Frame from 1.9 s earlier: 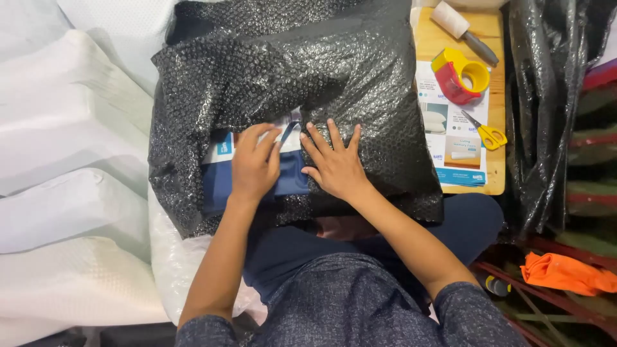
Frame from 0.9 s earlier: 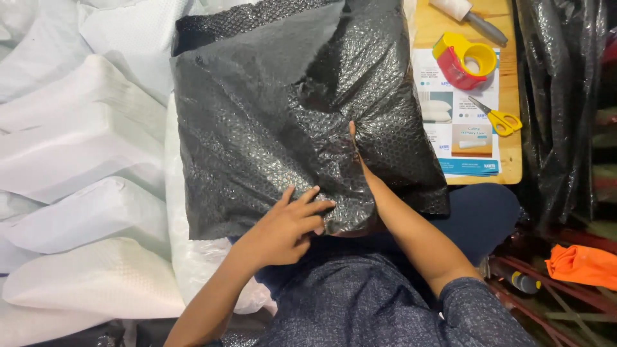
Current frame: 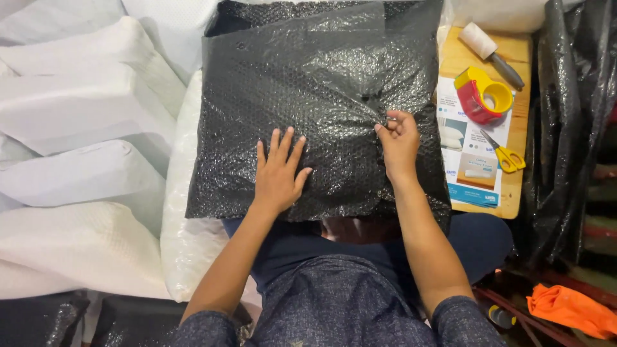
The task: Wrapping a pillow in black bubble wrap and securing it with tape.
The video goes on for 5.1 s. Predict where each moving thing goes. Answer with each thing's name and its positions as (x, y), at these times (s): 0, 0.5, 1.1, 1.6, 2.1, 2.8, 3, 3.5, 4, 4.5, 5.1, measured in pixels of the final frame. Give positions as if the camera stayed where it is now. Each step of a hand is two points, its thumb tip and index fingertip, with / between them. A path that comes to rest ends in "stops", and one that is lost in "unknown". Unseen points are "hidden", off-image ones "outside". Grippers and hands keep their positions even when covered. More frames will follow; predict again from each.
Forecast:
black bubble wrap sheet: (320, 111) (317, 109) (316, 111) (317, 110) (315, 134) (317, 117) (318, 131) (319, 124) (319, 112) (321, 113) (340, 117)
left hand: (311, 167)/(305, 138) (326, 169)/(322, 136) (350, 162)/(351, 129) (356, 169)/(359, 138) (296, 148)/(294, 124) (331, 184)/(336, 150) (330, 192)/(339, 159) (334, 196)/(336, 163) (366, 156)/(363, 126) (375, 167)/(376, 135) (366, 176)/(369, 139)
right hand: (378, 127)/(391, 113) (379, 128)/(390, 122) (395, 153)/(426, 130) (389, 151)/(403, 126) (403, 158)/(418, 136) (393, 180)/(400, 151) (389, 172)/(398, 144) (375, 173)/(379, 145) (387, 149)/(401, 127) (386, 153)/(399, 132) (470, 113)/(481, 98)

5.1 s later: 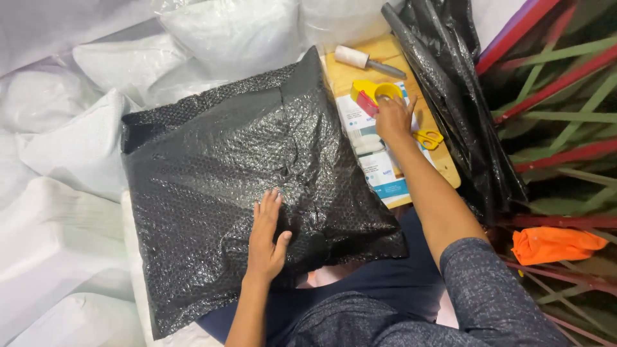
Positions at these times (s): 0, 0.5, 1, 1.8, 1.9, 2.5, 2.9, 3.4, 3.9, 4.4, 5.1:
black bubble wrap sheet: (249, 188) (233, 195) stops
red and yellow tape dispenser: (376, 96) (332, 160) (278, 261) (290, 271) (291, 269) (258, 248) (267, 226) (287, 219) (285, 220) (276, 222) (276, 219)
left hand: (293, 231)/(281, 195) (295, 206)/(281, 171) (304, 275)/(290, 237) (297, 263)/(294, 247) (299, 261)/(294, 246) (295, 255)/(265, 243) (293, 226)/(264, 225) (292, 243)/(262, 225) (286, 237)/(263, 215) (299, 235)/(267, 217) (293, 234)/(269, 216)
right hand: (377, 115)/(378, 100) (337, 190)/(348, 176) (320, 227)/(312, 212) (297, 238)/(293, 240) (296, 236)/(294, 239) (288, 247)/(283, 234) (297, 249)/(297, 208) (301, 229)/(304, 199) (305, 224)/(305, 196) (296, 207)/(301, 202) (299, 197)/(300, 198)

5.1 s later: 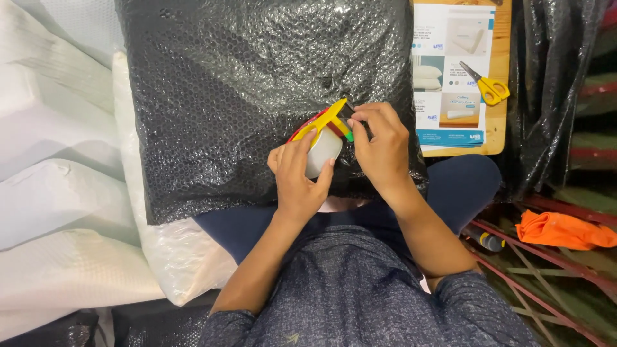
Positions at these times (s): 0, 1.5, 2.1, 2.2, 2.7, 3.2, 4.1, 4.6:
red and yellow tape dispenser: (324, 138) (342, 183) (336, 201) (337, 201) (331, 205) (324, 204) (320, 200) (320, 194)
small piece of clear tape: hidden hidden hidden hidden (357, 167) (349, 174) (342, 177) (344, 167)
left hand: (334, 160)/(315, 132) (351, 203)/(345, 138) (346, 220)/(340, 160) (351, 208)/(341, 159) (336, 184)/(345, 166) (332, 188)/(341, 173) (328, 187)/(330, 172) (332, 181)/(330, 167)
right hand: (352, 118)/(354, 120) (371, 138)/(373, 138) (356, 167)/(355, 164) (357, 167)/(356, 168) (360, 161)/(359, 166) (352, 168)/(351, 171) (343, 177)/(344, 176) (347, 162)/(346, 164)

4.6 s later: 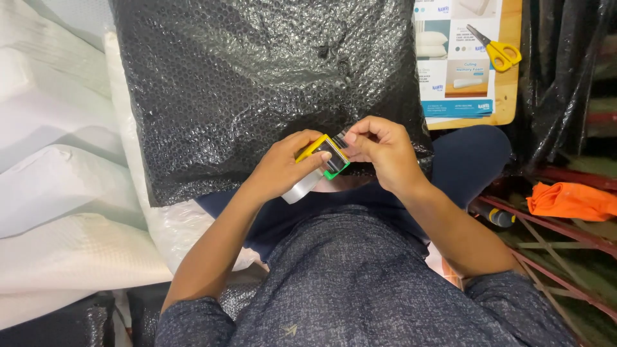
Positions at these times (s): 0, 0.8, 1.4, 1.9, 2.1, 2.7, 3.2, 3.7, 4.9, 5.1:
red and yellow tape dispenser: (316, 167) (320, 155) (313, 110) (425, 95) (446, 95) outside outside stops
small piece of clear tape: (342, 140) hidden hidden hidden hidden hidden hidden hidden (307, 171) (311, 166)
left hand: (329, 154)/(328, 140) (331, 160)/(330, 133) (279, 109)/(299, 78) (413, 81)/(417, 61) (424, 86)/(427, 68) (306, 152)/(311, 138) (284, 178)/(288, 166) (323, 146)/(321, 129) (310, 161)/(280, 123) (306, 159)/(281, 125)
right hand: (344, 134)/(344, 137) (334, 135)/(337, 133) (367, 109)/(363, 114) (489, 108)/(469, 111) (511, 94)/(492, 97) outside outside (480, 42)/(468, 45) (335, 144)/(315, 160) (321, 151)/(319, 156)

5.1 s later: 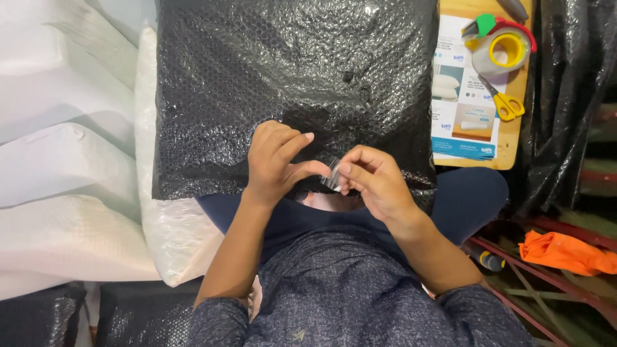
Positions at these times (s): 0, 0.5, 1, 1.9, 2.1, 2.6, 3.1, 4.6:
small piece of clear tape: (332, 176) (345, 149) (349, 149) (400, 65) (402, 58) (383, 61) (396, 51) (394, 34)
left hand: (329, 168)/(312, 132) (339, 148)/(342, 144) (349, 151)/(352, 140) (334, 96)/(329, 62) (339, 80)/(331, 40) (351, 75)/(345, 42) (366, 67)/(365, 39) (359, 59)/(365, 26)
right hand: (342, 163)/(338, 168) (352, 150)/(353, 136) (349, 152)/(351, 153) (389, 93)/(406, 69) (391, 88)/(407, 58) (377, 91)/(384, 59) (385, 83)/(396, 56) (381, 70)/(401, 36)

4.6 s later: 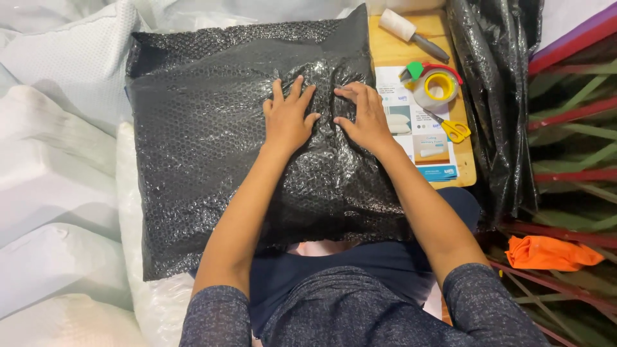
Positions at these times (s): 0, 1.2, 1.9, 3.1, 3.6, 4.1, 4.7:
small piece of clear tape: (338, 91) (356, 80) (364, 73) (338, 104) (331, 101) stops
left hand: (314, 115)/(312, 89) (328, 110)/(327, 89) (328, 113)/(323, 85) (331, 117)/(322, 84) stops
right hand: (335, 120)/(344, 91) (350, 94)/(365, 70) (355, 88)/(369, 68) (338, 105)/(338, 105) (336, 103)/(334, 99) (332, 105)/(335, 102) (329, 104)/(335, 103)

